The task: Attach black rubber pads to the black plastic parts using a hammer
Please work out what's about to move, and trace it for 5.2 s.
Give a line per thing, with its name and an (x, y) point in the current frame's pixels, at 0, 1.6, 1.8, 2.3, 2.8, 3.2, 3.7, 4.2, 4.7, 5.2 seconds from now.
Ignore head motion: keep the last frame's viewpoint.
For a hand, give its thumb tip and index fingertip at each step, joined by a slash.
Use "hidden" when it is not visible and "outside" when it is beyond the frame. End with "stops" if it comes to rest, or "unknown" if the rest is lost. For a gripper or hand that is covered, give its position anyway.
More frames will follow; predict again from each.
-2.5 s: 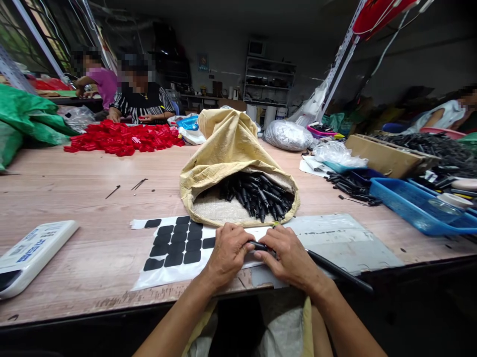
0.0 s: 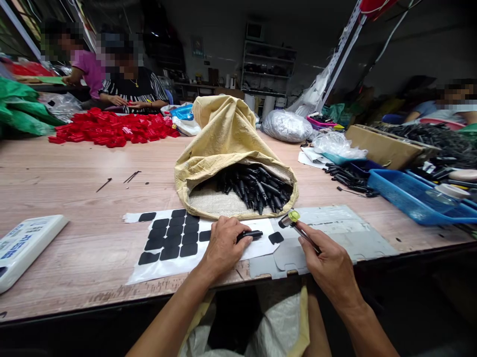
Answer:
small mallet with yellow tip and black handle: (322, 254) (315, 245) (315, 245) (314, 244) (313, 245) (313, 245) (290, 259) (273, 255) (273, 254) (282, 258)
left hand: (251, 238)/(253, 233) (274, 331)/(274, 334) (271, 205)/(267, 209) (259, 192)/(255, 192) (236, 244)/(234, 240) stops
right hand: (304, 237)/(297, 222) (291, 235)/(279, 223) (289, 234)/(279, 223) (288, 234)/(281, 224) (287, 234)/(283, 222) (288, 233)/(286, 231) (273, 243)/(266, 228) (257, 244)/(244, 226) (256, 243)/(244, 226) (263, 244)/(252, 228)

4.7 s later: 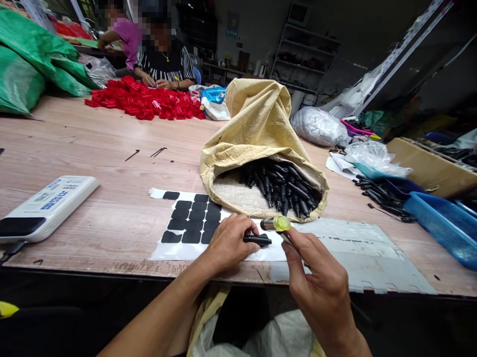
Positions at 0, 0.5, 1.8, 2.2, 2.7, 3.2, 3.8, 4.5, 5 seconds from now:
small mallet with yellow tip and black handle: (316, 268) (321, 273) (342, 266) (342, 266) (347, 269) stops
left hand: (256, 245)/(257, 237) (255, 245)/(257, 237) (257, 240)/(257, 241) (258, 238)/(260, 239) (260, 227)/(254, 251) (262, 235)/(255, 250) (263, 237)/(262, 243) (262, 237)/(261, 245) (263, 236)/(257, 247)
right hand: (290, 249)/(281, 228) (295, 252)/(285, 231) (264, 243)/(272, 249) (268, 247)/(271, 241) (293, 245)/(295, 239) (269, 249)/(272, 247) (268, 252)/(274, 253) (269, 251)/(274, 252) (309, 243)/(311, 241)

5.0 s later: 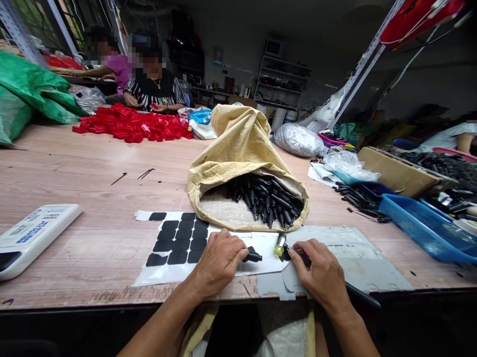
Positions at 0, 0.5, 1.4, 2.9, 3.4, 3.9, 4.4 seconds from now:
small mallet with yellow tip and black handle: (326, 274) (328, 274) (329, 272) (311, 274) (328, 280) stops
left hand: (248, 249)/(244, 261) (238, 349)/(239, 352) (287, 206)/(288, 201) (248, 257)/(251, 251) (250, 255)/(252, 251) (251, 249)/(255, 247) (245, 251)/(254, 250)
right hand: (293, 252)/(295, 250) (293, 252)/(294, 251) (294, 251)/(294, 251) (285, 258)/(275, 239) (299, 252)/(293, 241) (264, 258)/(266, 249) (259, 255)/(260, 263)

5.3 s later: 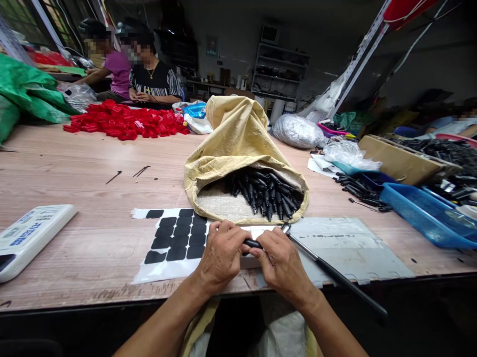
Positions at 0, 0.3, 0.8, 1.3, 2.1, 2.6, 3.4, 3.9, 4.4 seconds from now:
small mallet with yellow tip and black handle: (330, 270) (330, 270) (329, 268) (311, 267) (321, 265) (321, 254) stops
black plastic part: hidden hidden hidden hidden hidden hidden hidden (248, 193) (247, 242)
left hand: (245, 243)/(252, 241) (241, 242)/(251, 242) (249, 250)/(252, 243) (248, 251)/(252, 244) (249, 242)/(253, 242) (250, 242)/(252, 248) (269, 205)/(265, 210) (250, 198)/(248, 195) (249, 247)/(250, 240)
right hand: (255, 247)/(255, 252) (254, 247)/(257, 257) (304, 250)/(308, 249) (293, 253)/(280, 230) (302, 255)/(290, 241) (298, 246)/(290, 237) stops

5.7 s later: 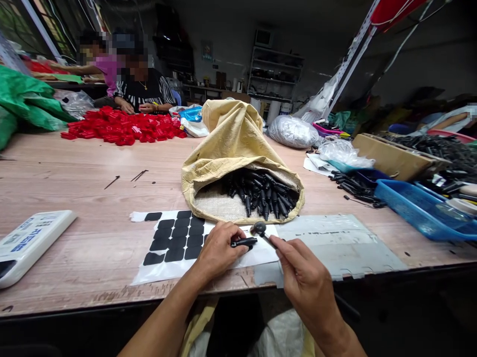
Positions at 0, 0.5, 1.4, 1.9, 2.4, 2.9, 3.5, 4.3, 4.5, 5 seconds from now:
small mallet with yellow tip and black handle: (300, 268) (326, 257) stops
black plastic part: hidden hidden hidden hidden hidden hidden hidden (248, 208) (248, 238) (246, 244)
left hand: (244, 247)/(246, 242) (245, 237)/(247, 241) (246, 245)/(248, 248) (244, 232)/(242, 248) (250, 239)/(246, 249) (252, 244)/(250, 253) (259, 348)/(256, 342) (244, 216)/(244, 213) (238, 242)/(243, 238) (247, 249)/(247, 246)
right hand: (285, 254)/(270, 235) (304, 243)/(297, 237) (252, 249)/(257, 255) (246, 257)/(257, 256) (252, 247)/(259, 253) (294, 238)/(296, 236) (295, 239)/(295, 238) (296, 238)/(295, 238) (295, 238)/(295, 238) (299, 236)/(297, 236)

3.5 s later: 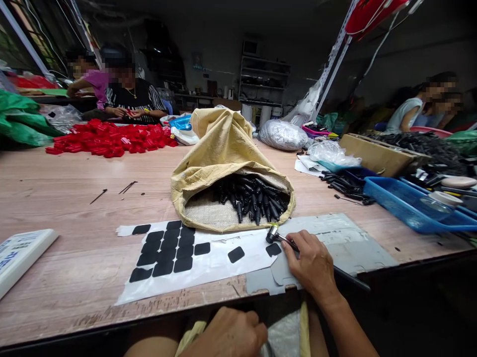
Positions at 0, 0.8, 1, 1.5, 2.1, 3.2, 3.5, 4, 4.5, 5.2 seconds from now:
small mallet with yellow tip and black handle: (317, 260) (318, 261) (317, 261) (315, 260) (288, 272) (325, 267) stops
black plastic part: hidden (239, 214) (239, 245) (237, 252) (236, 250) (235, 251) (236, 251) (238, 252) stops
left hand: outside/(251, 356) (235, 223)/(235, 220) (229, 250)/(234, 246) (239, 256)/(239, 253) (237, 256)/(241, 250) (232, 256)/(236, 248) (235, 257)/(237, 248) (241, 257)/(243, 251) (236, 257)/(242, 261) (237, 257)/(242, 256)
right hand: (287, 243)/(287, 242) (287, 242)/(287, 242) (287, 242)/(287, 241) (290, 240)/(289, 240) (264, 254)/(254, 238) (297, 244)/(292, 239) (262, 250)/(257, 237) (248, 256)/(246, 252) (247, 263)/(247, 264) (244, 264)/(248, 259)

